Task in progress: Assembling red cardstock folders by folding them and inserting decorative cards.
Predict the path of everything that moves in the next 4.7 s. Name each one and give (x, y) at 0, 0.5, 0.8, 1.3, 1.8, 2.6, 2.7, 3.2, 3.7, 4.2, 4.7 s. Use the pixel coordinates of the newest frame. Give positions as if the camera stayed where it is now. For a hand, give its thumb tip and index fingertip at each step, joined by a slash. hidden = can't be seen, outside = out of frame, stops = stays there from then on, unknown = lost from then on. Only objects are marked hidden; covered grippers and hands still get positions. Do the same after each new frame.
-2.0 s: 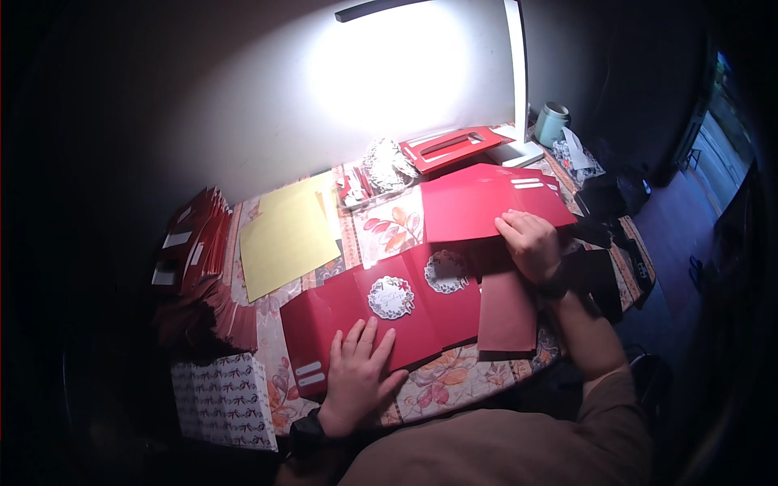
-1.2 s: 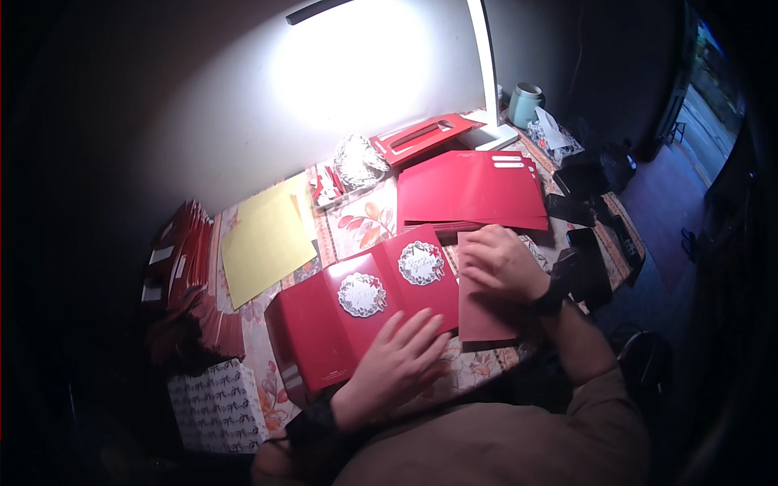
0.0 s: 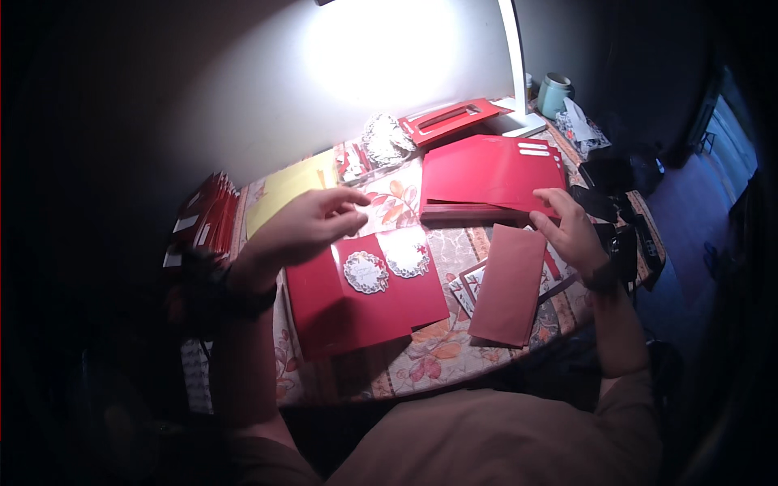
stack of flat red cardstock sheets: (490, 186) (498, 183) (496, 180) (493, 180) (502, 174) (518, 173) (523, 169) (515, 234) (488, 173) (497, 193) (492, 181)
plain red cardstock folder: (490, 174) (498, 174) (495, 171) (491, 170) (499, 166) (512, 166) (517, 164) (511, 231) (483, 162) (494, 188) (491, 175)
left hand: (367, 217)/(370, 208) (448, 173)/(439, 178) (439, 175)/(431, 177) (447, 174)/(446, 173) (453, 175)/(458, 178) (493, 231)/(496, 224) (489, 231)/(495, 224) (441, 210)/(470, 209) (449, 171)/(469, 169) (471, 205)/(486, 202) (474, 194)/(483, 194)
right hand: (536, 217)/(539, 196) (543, 210)/(555, 195) (537, 215)/(545, 198) (536, 216)/(545, 199) (561, 192)/(571, 181) (565, 183)/(550, 173) (573, 183)/(557, 173) (592, 205)/(562, 186) (571, 191)/(545, 181) (564, 202)/(552, 196) (559, 179)/(547, 178)

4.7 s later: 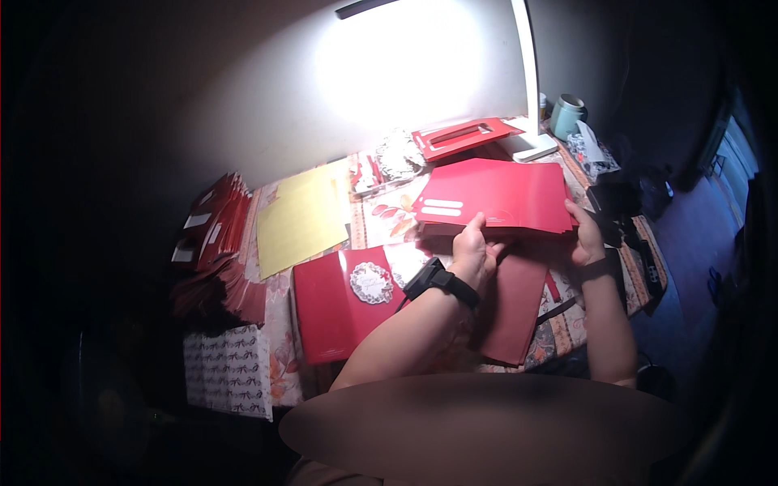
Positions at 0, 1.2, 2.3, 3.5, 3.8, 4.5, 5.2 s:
stack of flat red cardstock sheets: (496, 200) (493, 197) (430, 209) stops
plain red cardstock folder: (496, 194) (493, 187) (482, 155) (477, 181) (453, 227) (400, 305) (393, 317)
red folder with white wreath medallion: (344, 303) (344, 303) (348, 276) (325, 212) stops
red folder with white wreath medallion: (407, 267) (407, 267) (416, 278) (373, 200) (362, 207) stops
left hand: (478, 212)/(487, 212) (480, 210)/(477, 214) (324, 310)/(333, 280) (316, 262)/(316, 220) (310, 267)/(303, 229) (343, 344)/(354, 313) (356, 360)/(356, 327)
right hand: (562, 201)/(550, 198) (529, 223)/(526, 203) (555, 227)/(544, 207) (542, 235)/(529, 213) (502, 255)/(487, 241) (487, 273)/(460, 255) (442, 360)/(420, 307)

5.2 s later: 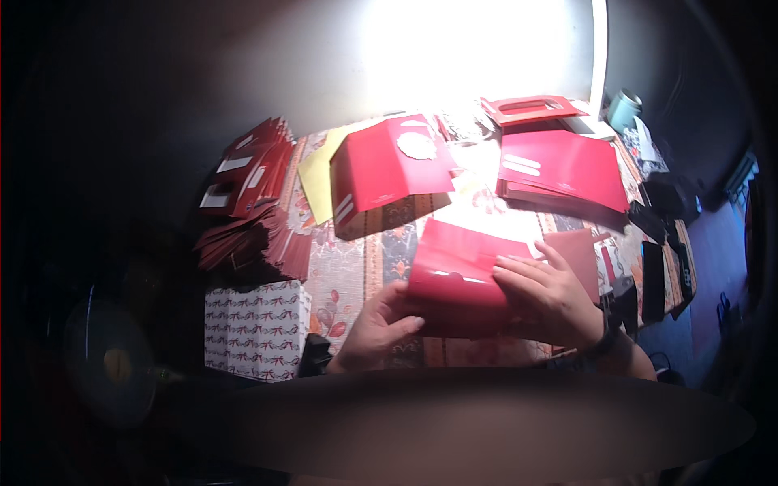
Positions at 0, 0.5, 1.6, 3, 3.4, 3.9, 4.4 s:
plain red cardstock folder: (468, 279) (463, 290) (456, 305) (455, 299) (457, 309) (474, 330) (468, 318)
left hand: (420, 324)/(424, 288) (425, 340)/(422, 303) (441, 371)/(439, 315) (438, 322)/(426, 289) (444, 301)/(425, 265) (466, 336)/(457, 302) (456, 321)/(460, 314)
right hand: (510, 330)/(501, 270) (502, 344)/(481, 293) (499, 359)/(485, 306) (501, 335)/(489, 323) (495, 345)/(485, 336) (505, 339)/(499, 332) (506, 339)/(497, 324)

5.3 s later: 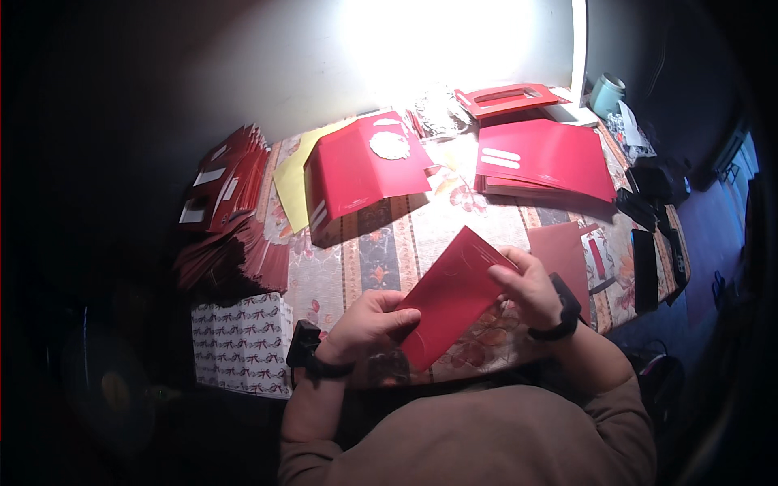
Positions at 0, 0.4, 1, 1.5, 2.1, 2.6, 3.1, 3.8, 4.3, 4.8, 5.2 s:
plain red cardstock folder: (455, 298) (456, 294) (450, 308) (444, 277) (460, 292) (458, 292) (461, 288) (456, 272) (469, 275) (469, 281) (475, 267)
left hand: (417, 307)/(426, 306) (401, 289)/(409, 276) (411, 298)/(419, 286) (425, 291)/(430, 282) (433, 295)/(439, 295) (432, 292)/(438, 289) (367, 216)/(355, 199) (428, 282)/(442, 273) (437, 286)/(465, 261) (421, 274)/(459, 256) (343, 212)/(350, 211)
right hand: (491, 270)/(481, 256) (503, 283)/(489, 273) (494, 301)/(485, 300) (486, 296)/(483, 295) (484, 285)/(461, 279) (478, 296)/(464, 281) (486, 291)/(472, 278) (486, 276)/(470, 267) (511, 265)/(472, 252) (515, 268)/(478, 238) (510, 249)/(480, 253)

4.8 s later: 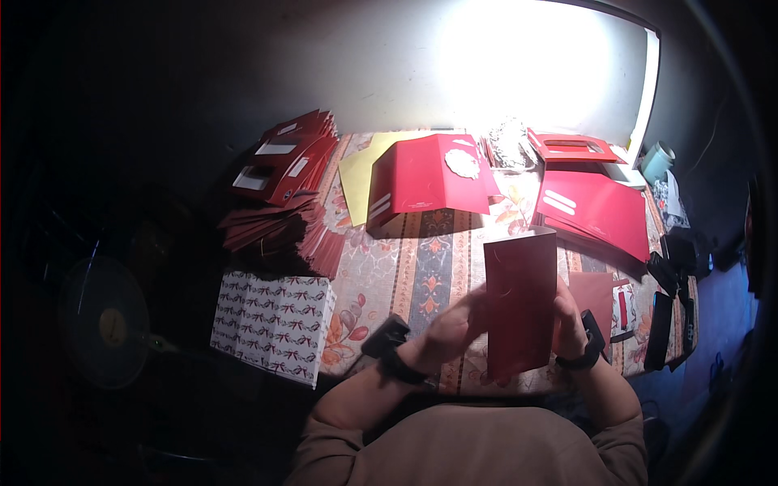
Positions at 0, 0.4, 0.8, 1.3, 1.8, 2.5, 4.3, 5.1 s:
plain red cardstock folder: (520, 304) (526, 294) (515, 308) (522, 300) (547, 262) stops
red folder with white wreath medallion: (425, 177) (425, 177) (427, 174) (419, 168) (454, 179) (533, 202) (452, 250) (443, 290)
left hand: (478, 289)/(511, 281) (408, 216)/(413, 217) (407, 203)/(411, 213) (385, 197)/(389, 193) (434, 240)/(440, 235) (472, 249)/(457, 223) (450, 291)/(446, 259) unknown
right hand: (560, 300)/(529, 269) (553, 285)/(525, 283) (535, 293)/(524, 276) (529, 300)/(529, 265) (539, 291)/(543, 254) (540, 257)/(533, 232) (501, 327)/(495, 271) (507, 356)/(487, 271)

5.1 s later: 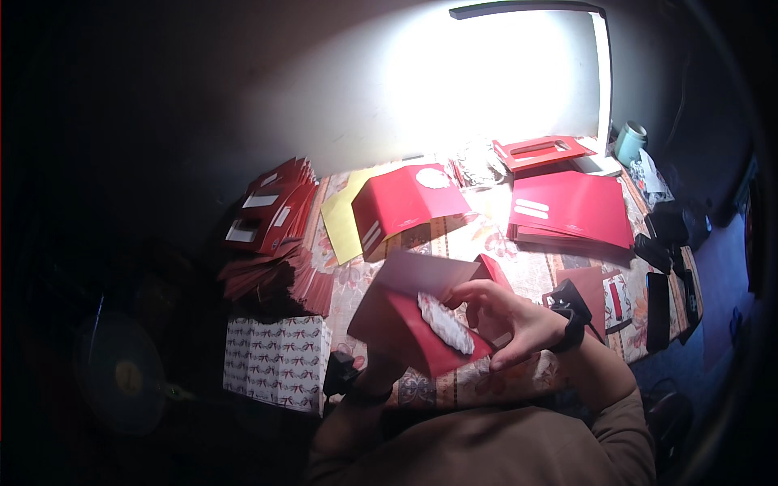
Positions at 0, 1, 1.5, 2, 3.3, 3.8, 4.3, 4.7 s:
red folder with white wreath medallion: (419, 313) (423, 358) (432, 341) (448, 305) (423, 289) (420, 300) stops
right hand: (487, 366)/(457, 290) (474, 392)/(444, 337) (476, 392)/(449, 318) (477, 344)/(496, 258) (479, 308)/(474, 266) (488, 305)/(482, 276) (501, 299)/(493, 278) (503, 297)/(494, 279)

